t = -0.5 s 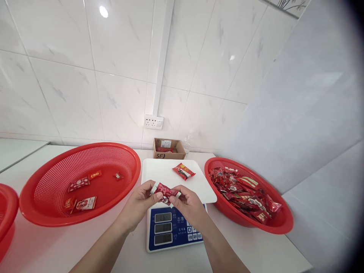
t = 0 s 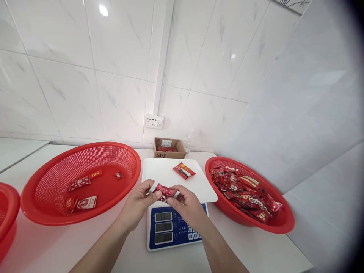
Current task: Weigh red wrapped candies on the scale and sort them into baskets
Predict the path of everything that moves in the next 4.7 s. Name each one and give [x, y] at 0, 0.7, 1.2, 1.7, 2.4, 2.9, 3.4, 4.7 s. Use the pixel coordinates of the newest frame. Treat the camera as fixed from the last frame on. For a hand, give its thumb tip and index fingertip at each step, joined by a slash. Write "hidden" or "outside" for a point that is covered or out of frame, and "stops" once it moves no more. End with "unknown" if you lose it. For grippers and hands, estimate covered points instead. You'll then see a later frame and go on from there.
red and white candy packet: [164, 192] [167, 190] [170, 196] [167, 194] [175, 186] [165, 181] hidden [169, 173]
left hand: [162, 190]/[162, 194] [161, 187]/[161, 183] [165, 190]/[164, 192] [161, 185]/[159, 197] [154, 181]/[152, 171] [156, 183]/[154, 173] [157, 184]/[156, 175] [162, 190]/[161, 180]
right hand: [167, 198]/[165, 193] [177, 192]/[171, 178] [175, 187]/[176, 197] [176, 185]/[178, 198] [178, 187]/[175, 177] [167, 182]/[162, 187] [169, 179]/[160, 181] [215, 170]/[215, 173]

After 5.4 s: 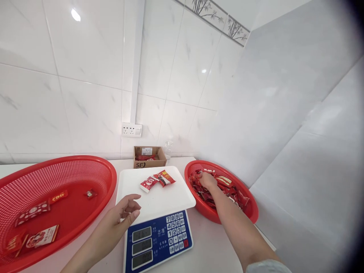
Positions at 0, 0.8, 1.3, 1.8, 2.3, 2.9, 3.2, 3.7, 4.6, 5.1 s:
small dark red candy: hidden [167, 197] [165, 201] hidden hidden [160, 193] stops
small red candy with gold lettering: hidden hidden [174, 183] [170, 195] [163, 201] [168, 196] [170, 187] [167, 185] [151, 200] [144, 210]
right hand: [199, 178]/[199, 177] [160, 198]/[158, 198] [169, 182]/[166, 183] [165, 196]/[160, 192] [158, 199]/[153, 196] [164, 195]/[159, 194] [165, 187]/[161, 183] [164, 184]/[159, 182] [149, 201]/[142, 193] [149, 210]/[146, 201]

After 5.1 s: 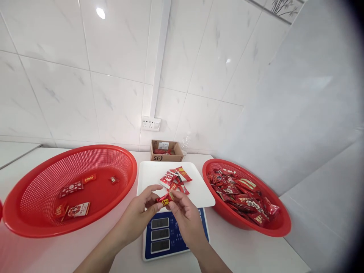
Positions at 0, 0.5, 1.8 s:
small red candy with gold lettering: [165, 201] [165, 207] [174, 198]
left hand: [163, 202]/[164, 189] [165, 206]/[164, 211] [159, 201]/[162, 199]
right hand: [171, 202]/[167, 193] [169, 205]/[171, 211] [180, 196]/[182, 205]

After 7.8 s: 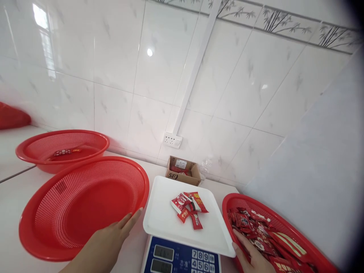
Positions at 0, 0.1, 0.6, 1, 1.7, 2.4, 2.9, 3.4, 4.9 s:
red and white candy packet: [180, 202] [180, 202] [180, 202] [180, 202] [180, 202] [180, 202] [180, 202] [180, 202] [159, 205]
large red and yellow candy packet: [196, 202] [196, 202] [196, 202] [196, 202] [196, 202] [196, 202] [196, 202] [196, 202] [174, 220]
small orange-red candy: [184, 215] [184, 215] [184, 215] [184, 215] [184, 215] [183, 214] [161, 187] [142, 164] [119, 183]
small dark red candy: [196, 221] [196, 221] [196, 221] [196, 221] [196, 221] [192, 222] [168, 196] [148, 173] [118, 202]
red perforated basket: [88, 206] [92, 201] [104, 186] [110, 174] [95, 167] [108, 178] stops
left hand: [118, 236]/[137, 211] [118, 235]/[139, 209] [133, 208]/[143, 190] [145, 185]/[146, 173] [127, 179]/[130, 170] [155, 199]/[156, 184] [156, 199]/[160, 186] [155, 213]/[161, 206] [160, 209]/[163, 200]

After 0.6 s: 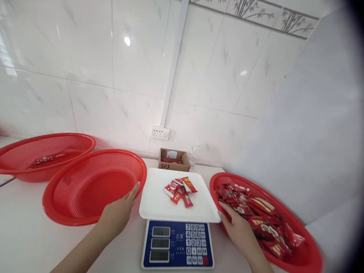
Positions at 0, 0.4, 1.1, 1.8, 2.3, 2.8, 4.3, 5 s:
red and white candy packet: [172, 187] [172, 187] [172, 187] [172, 187] [172, 187] [172, 187] [152, 193] [122, 168]
large red and yellow candy packet: [187, 185] [187, 185] [187, 185] [187, 185] [187, 185] [187, 185] [166, 203] [174, 199]
small orange-red candy: [176, 197] [176, 197] [176, 197] [176, 198] [153, 178] [133, 160] [111, 180] [111, 180]
small dark red candy: [187, 200] [187, 200] [187, 200] [184, 203] [161, 185] [139, 168] [112, 198] [112, 198]
red perforated basket: [96, 186] [101, 174] [83, 170] [99, 178] stops
left hand: [128, 201]/[136, 184] [138, 179]/[138, 168] [120, 176]/[121, 168] [148, 189]/[148, 176] [148, 189]/[151, 177] [147, 200]/[154, 194] [152, 196]/[155, 189] [135, 178]/[128, 162]
right hand: [221, 211]/[218, 203] [222, 211]/[218, 203] [222, 212]/[219, 203] [178, 202]/[176, 193] [180, 195]/[175, 193] [145, 153]/[143, 152] [158, 189]/[161, 195] [177, 178]/[172, 179]

